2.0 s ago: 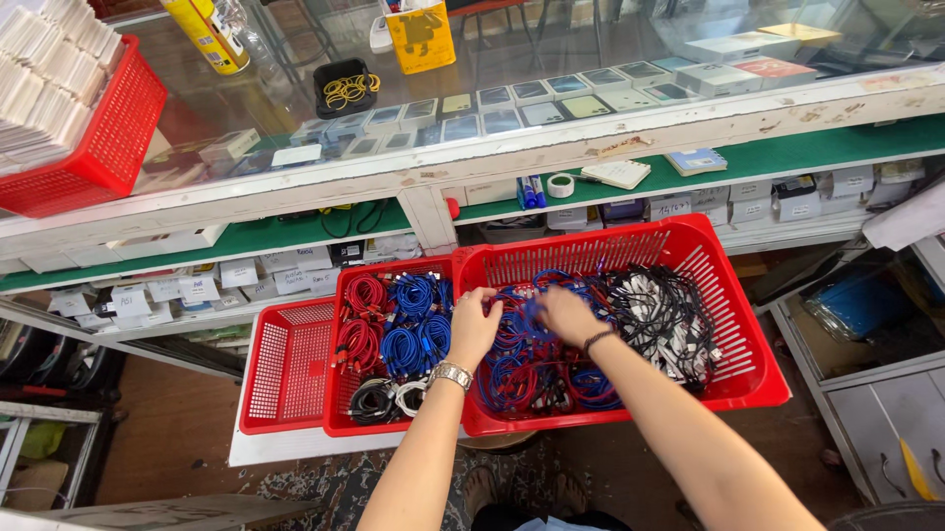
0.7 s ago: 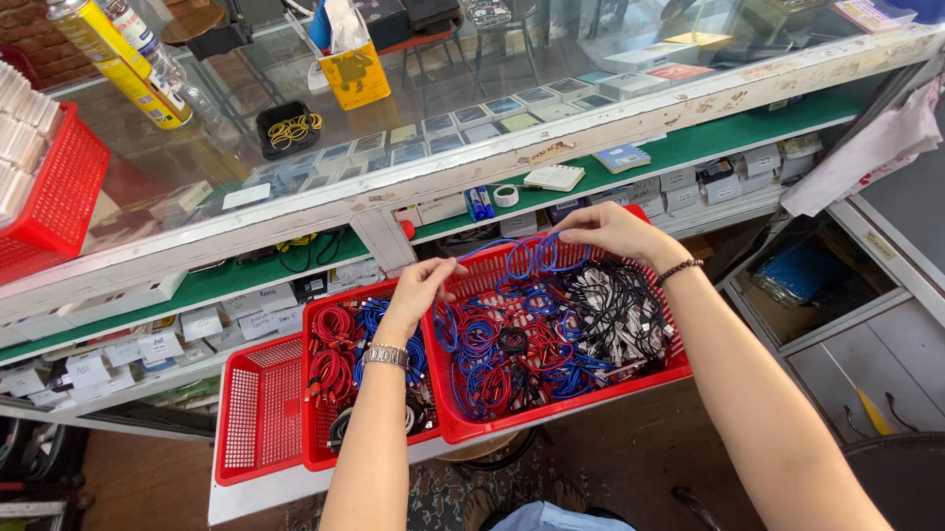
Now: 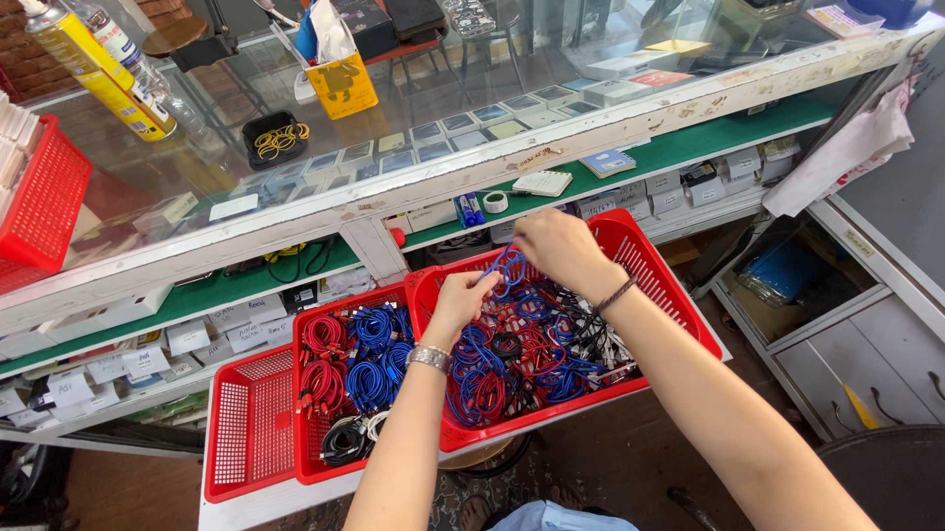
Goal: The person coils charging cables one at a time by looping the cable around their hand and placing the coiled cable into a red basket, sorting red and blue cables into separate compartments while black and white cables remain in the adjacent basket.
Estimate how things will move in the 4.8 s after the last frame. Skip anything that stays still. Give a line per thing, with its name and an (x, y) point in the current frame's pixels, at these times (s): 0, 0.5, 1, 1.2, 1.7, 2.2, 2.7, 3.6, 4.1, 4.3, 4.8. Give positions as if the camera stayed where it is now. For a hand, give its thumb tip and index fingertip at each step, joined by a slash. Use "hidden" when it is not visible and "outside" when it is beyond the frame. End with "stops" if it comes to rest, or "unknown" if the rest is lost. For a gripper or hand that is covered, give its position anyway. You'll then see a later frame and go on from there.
blue charging cable: (509, 267) (516, 262) (533, 266) (501, 284) (475, 292) (514, 280) (541, 277) (479, 280) (435, 304) (379, 289) (463, 274)
left hand: (495, 272)/(500, 282) (473, 268)/(485, 286) (448, 285)/(460, 296) (466, 286)/(476, 295) (430, 282)/(448, 295) (491, 274)/(497, 292) (472, 300)/(486, 317) (461, 305)/(472, 325) (390, 251)/(409, 247) (356, 254)/(364, 253) (436, 252)/(452, 273)
right hand: (508, 247)/(516, 243) (575, 245)/(583, 253) (653, 226)/(672, 224) (588, 254)/(576, 223) (510, 296)/(514, 289) (513, 287)/(498, 253) (485, 295)/(487, 295) (492, 268)/(489, 269) (476, 337)/(476, 353) (500, 311)/(491, 326) (518, 263)/(512, 267)

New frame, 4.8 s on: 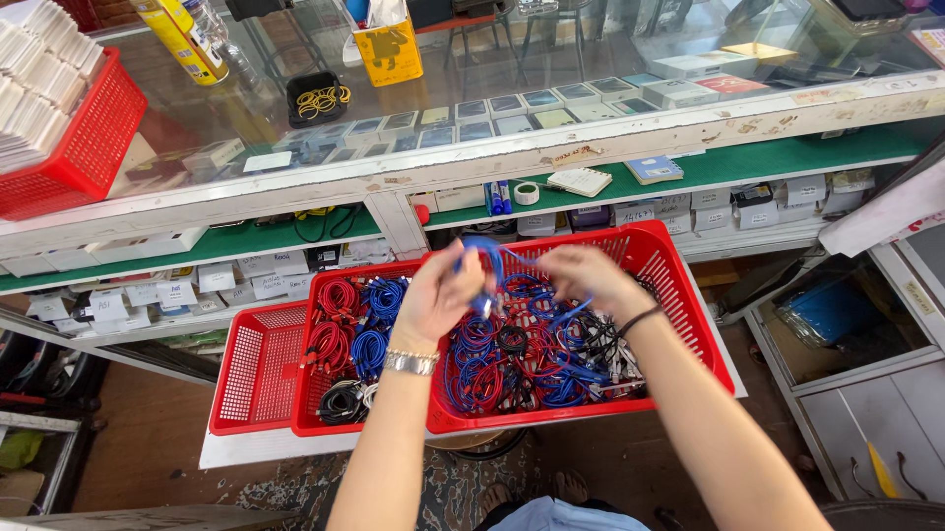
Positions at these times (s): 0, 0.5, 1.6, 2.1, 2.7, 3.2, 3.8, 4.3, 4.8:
blue charging cable: (481, 265) (444, 267) (401, 297) (424, 295) (407, 273) (445, 282) (471, 302) (443, 283) (393, 291)
left hand: (457, 239)/(470, 264) (465, 282)/(455, 278) (399, 272)/(395, 293) (430, 267)/(439, 287) (408, 254)/(422, 255) (429, 259)/(450, 268) (454, 284)/(476, 306) (466, 274)/(467, 277) (408, 278)/(421, 283)
right hand: (540, 263)/(534, 265) (551, 315)/(551, 315) (599, 287)/(591, 296) (447, 345)/(439, 348) (444, 352)/(441, 362) (474, 310)/(469, 315) (496, 285)/(489, 290) (483, 299)/(466, 306) (418, 312)/(420, 302)

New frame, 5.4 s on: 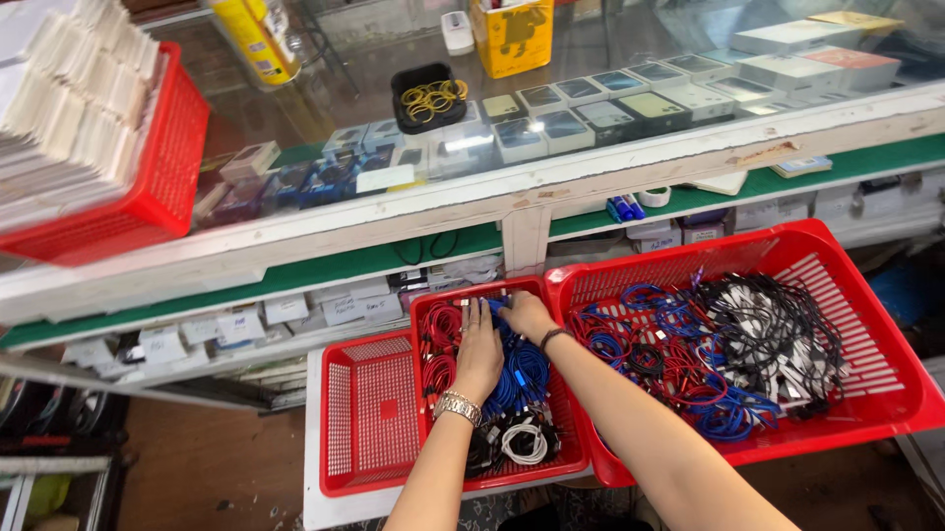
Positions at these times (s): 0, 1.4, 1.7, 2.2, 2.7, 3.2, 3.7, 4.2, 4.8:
blue charging cable: (493, 310) (511, 330) stops
red charging cable: hidden (642, 305) (637, 296) (687, 291) (677, 277) (647, 264) (630, 274) (614, 289) (594, 332)
left hand: (492, 330)/(483, 299) (593, 288)/(588, 284) (622, 273)/(625, 265) (665, 299)/(666, 277) (680, 296)/(663, 292) (639, 257)/(642, 260) (632, 273)/(640, 273) (526, 267)/(550, 278) (597, 251)/(614, 237)
right hand: (484, 304)/(497, 300) (661, 273)/(654, 270) (695, 290)/(686, 297) (713, 263)/(694, 266) (699, 258)/(665, 263) (667, 287)/(650, 277) (651, 271)/(639, 278) (768, 268)/(768, 269) (618, 354)/(611, 354)

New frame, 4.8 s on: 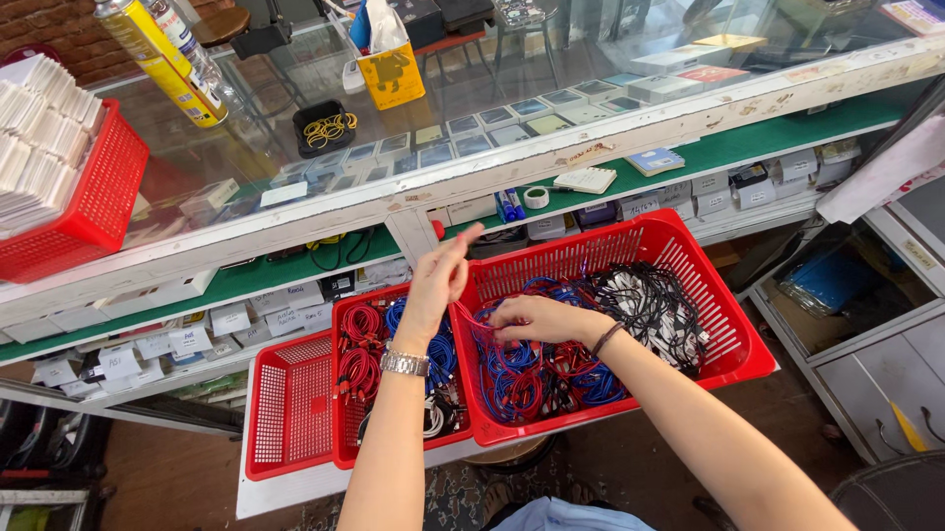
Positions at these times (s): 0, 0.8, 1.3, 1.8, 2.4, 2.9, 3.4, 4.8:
red charging cable: (470, 313) (463, 274) (511, 247) (449, 295) (481, 261) (498, 271) (490, 294) (448, 292)
left hand: (453, 241)/(474, 229) (417, 239)/(446, 230) (487, 272)/(505, 295) (452, 255)/(471, 259) (460, 241)/(482, 254) (476, 252)/(493, 270) (484, 298)/(475, 328) (419, 268)/(431, 300)
right hand: (500, 333)/(499, 335) (619, 249)/(639, 243) (534, 232)/(526, 234) (461, 363)/(457, 376) (492, 311)/(484, 325) (517, 274)/(510, 284) (543, 242)/(539, 242) (472, 286)/(462, 289)

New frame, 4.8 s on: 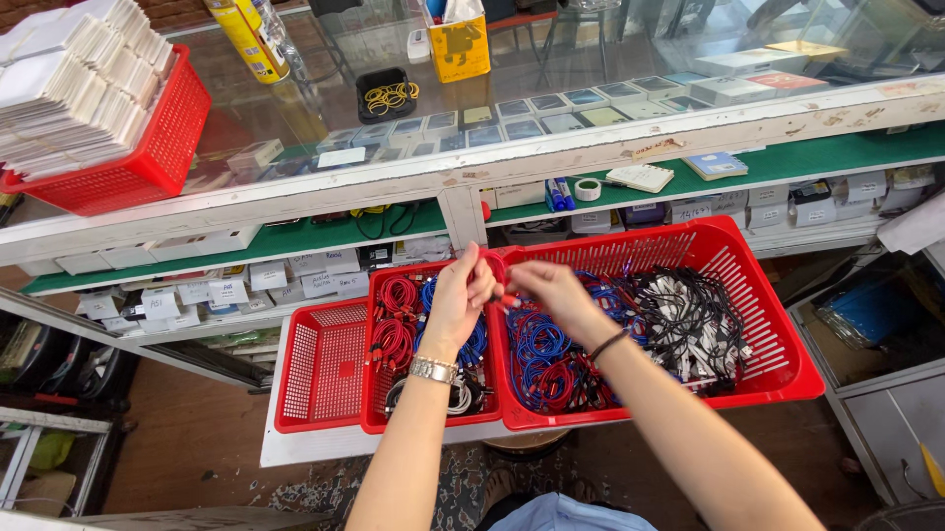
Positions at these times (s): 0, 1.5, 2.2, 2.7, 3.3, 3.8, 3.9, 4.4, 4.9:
red charging cable: (495, 276) (398, 329) (393, 314) (390, 344) stops
blue charging cable: hidden hidden hidden (539, 330) (537, 327) (556, 268) (561, 265) (587, 250) (600, 246)
left hand: (469, 248)/(477, 281) (398, 346)/(388, 325) (409, 315)/(391, 294) (517, 295)/(512, 284) (512, 307)/(514, 296) (549, 291)/(551, 275) (544, 287)/(548, 276) (501, 268)/(501, 264) (599, 271)/(605, 255)
right hand: (516, 273)/(505, 275) (398, 321)/(404, 311) (445, 288)/(443, 283) (544, 341)/(556, 323) (539, 317)/(534, 313) (570, 224)/(559, 229) (593, 221)/(581, 221) (705, 208)/(703, 212) (627, 219)/(621, 219)

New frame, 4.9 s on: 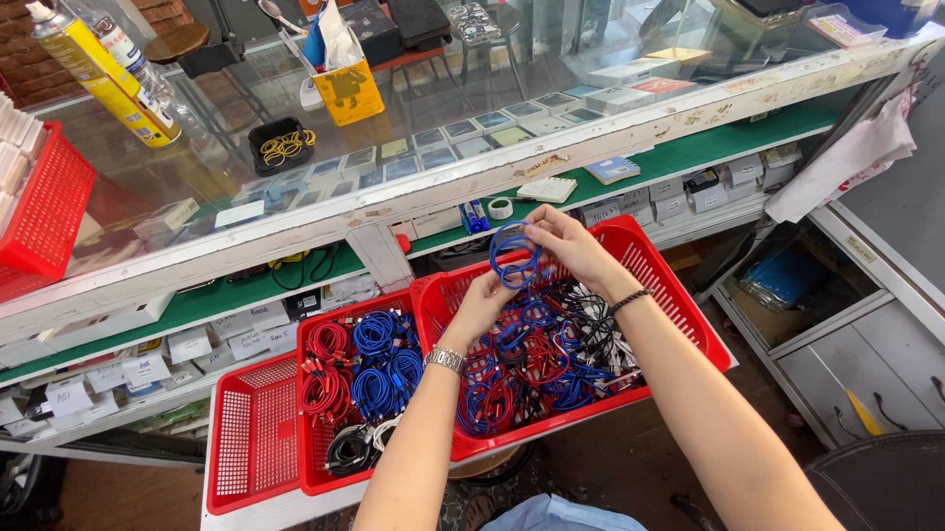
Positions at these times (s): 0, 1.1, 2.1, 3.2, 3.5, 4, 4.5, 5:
blue charging cable: (514, 258) (488, 274) (472, 272) (549, 246) (524, 244) (511, 252) (482, 287) (463, 300)
left hand: (518, 282)/(523, 265) (492, 274)/(499, 282) (468, 264)/(482, 274) (490, 308)/(488, 320) (424, 238)/(421, 242) (477, 285)/(488, 295) (463, 323)/(470, 341) (445, 290)/(466, 301)
right hand: (530, 230)/(526, 231) (513, 280)/(518, 272) (484, 291)/(476, 307) (567, 197)/(547, 215) (604, 253)/(604, 263) (546, 238)/(537, 223) (538, 202)/(537, 207) (481, 293)/(470, 284)

